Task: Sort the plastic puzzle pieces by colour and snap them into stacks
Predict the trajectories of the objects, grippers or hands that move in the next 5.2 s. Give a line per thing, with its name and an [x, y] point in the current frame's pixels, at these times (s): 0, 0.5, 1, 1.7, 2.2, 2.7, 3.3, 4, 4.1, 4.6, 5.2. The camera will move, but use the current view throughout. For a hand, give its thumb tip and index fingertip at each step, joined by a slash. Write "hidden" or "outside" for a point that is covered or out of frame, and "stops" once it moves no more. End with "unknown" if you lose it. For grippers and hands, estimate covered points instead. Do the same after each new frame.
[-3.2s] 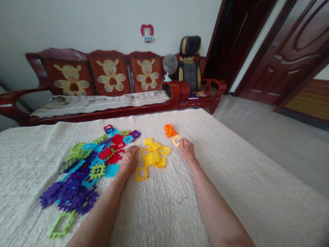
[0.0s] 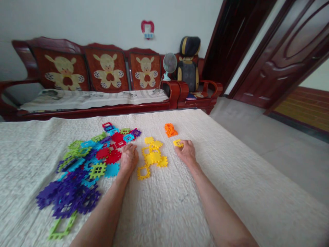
solid yellow puzzle piece: [163, 162] [163, 162] [163, 164] [170, 159] [176, 145] [178, 142] [179, 144] [179, 144] hidden hidden hidden
solid yellow puzzle piece: hidden hidden [156, 144] [156, 144] [156, 144] [156, 144] [156, 144] [163, 143] [174, 140] [178, 141] [178, 144]
right hand: [177, 147]/[179, 143] [174, 147]/[176, 140] [166, 168]/[163, 163] [167, 163]/[172, 156] [174, 150]/[177, 144] [177, 145]/[178, 140] [167, 152]/[163, 143] [162, 147]/[163, 139] [172, 145]/[174, 138] [177, 145]/[180, 139] [160, 163]/[158, 155]

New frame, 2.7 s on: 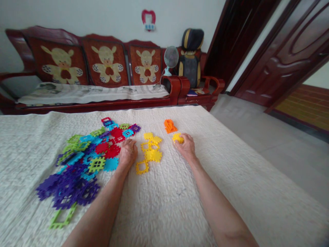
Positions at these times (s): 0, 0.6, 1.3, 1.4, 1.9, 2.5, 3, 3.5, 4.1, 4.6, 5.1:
solid yellow puzzle piece: [156, 140] [156, 140] [162, 139] [173, 136] [178, 137] [177, 139] [177, 139] hidden hidden hidden hidden
solid yellow puzzle piece: [156, 155] [156, 155] [156, 155] [156, 155] [156, 155] [155, 155] [160, 149] [178, 138] [174, 142] [176, 139] [176, 139]
solid yellow puzzle piece: hidden hidden hidden hidden [150, 156] [150, 156] [150, 156] [150, 156] [150, 156] [149, 155] [173, 161]
right hand: [177, 141]/[178, 136] [166, 147]/[162, 139] [161, 143]/[163, 135] [171, 141]/[174, 134] [177, 141]/[180, 135] [159, 158]/[158, 150] [161, 155]/[160, 146] [178, 140]/[181, 134] [171, 143]/[170, 137] [152, 160]/[148, 158] [173, 155]/[171, 160]

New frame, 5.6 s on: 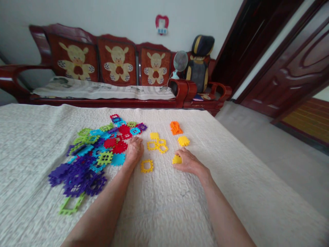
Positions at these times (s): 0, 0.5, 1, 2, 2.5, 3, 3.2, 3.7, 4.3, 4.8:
solid yellow puzzle piece: [177, 160] [187, 145] [185, 145] [184, 141] [184, 141] [184, 141] [184, 141] [184, 141] hidden hidden
yellow square frame piece: [161, 142] [161, 142] [161, 142] [161, 142] [161, 142] [175, 142] [191, 145] [186, 143] stops
right hand: [176, 165]/[176, 157] [187, 150]/[185, 140] [186, 150]/[184, 140] [188, 143]/[182, 135] [166, 148]/[162, 144] [181, 143]/[175, 139] [196, 145]/[191, 140] [191, 144]/[187, 140] [190, 144]/[188, 140] [190, 144]/[190, 138]

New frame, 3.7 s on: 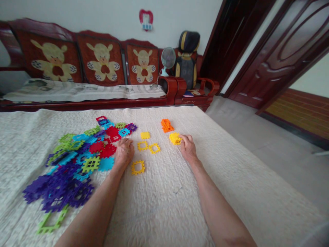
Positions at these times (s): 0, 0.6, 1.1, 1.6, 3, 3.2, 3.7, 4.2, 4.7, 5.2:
yellow square frame piece: [155, 148] [155, 148] [155, 148] [155, 148] [160, 154] [161, 156] [181, 137] [177, 142] stops
right hand: [182, 141]/[178, 136] [182, 141]/[180, 137] [181, 140]/[181, 134] [164, 150]/[158, 145] [158, 158]/[157, 150] [159, 160]/[158, 155] [179, 143]/[179, 132] [179, 148]/[176, 137] [178, 148]/[176, 136] [143, 147]/[146, 140]

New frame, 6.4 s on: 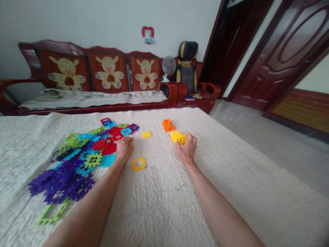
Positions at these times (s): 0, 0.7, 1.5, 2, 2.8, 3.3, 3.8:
solid yellow puzzle piece: [147, 134] [147, 134] [146, 136] [182, 141] [176, 141] [180, 142] [180, 142]
left hand: [130, 142]/[134, 140] [130, 142]/[134, 140] [129, 142]/[134, 139] [130, 142]/[134, 139] [129, 142]/[134, 139] [127, 141]/[132, 137] [130, 151]/[134, 151]
right hand: [179, 142]/[186, 133] [175, 143]/[180, 132] [145, 139]/[147, 132] [178, 145]/[184, 135] [172, 147]/[172, 138] [146, 170]/[138, 162] [146, 165]/[140, 163]

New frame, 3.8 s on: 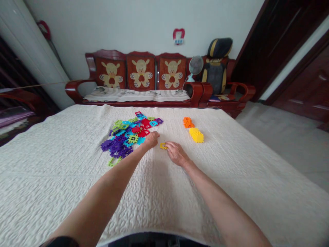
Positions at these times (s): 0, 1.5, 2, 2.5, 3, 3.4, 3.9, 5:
yellow square frame piece: [163, 146] [191, 139] [198, 139] [200, 138] stops
right hand: [168, 149]/[163, 147] [188, 142]/[194, 134] [196, 141]/[202, 134] [194, 139]/[200, 133] [182, 145]/[180, 139] stops

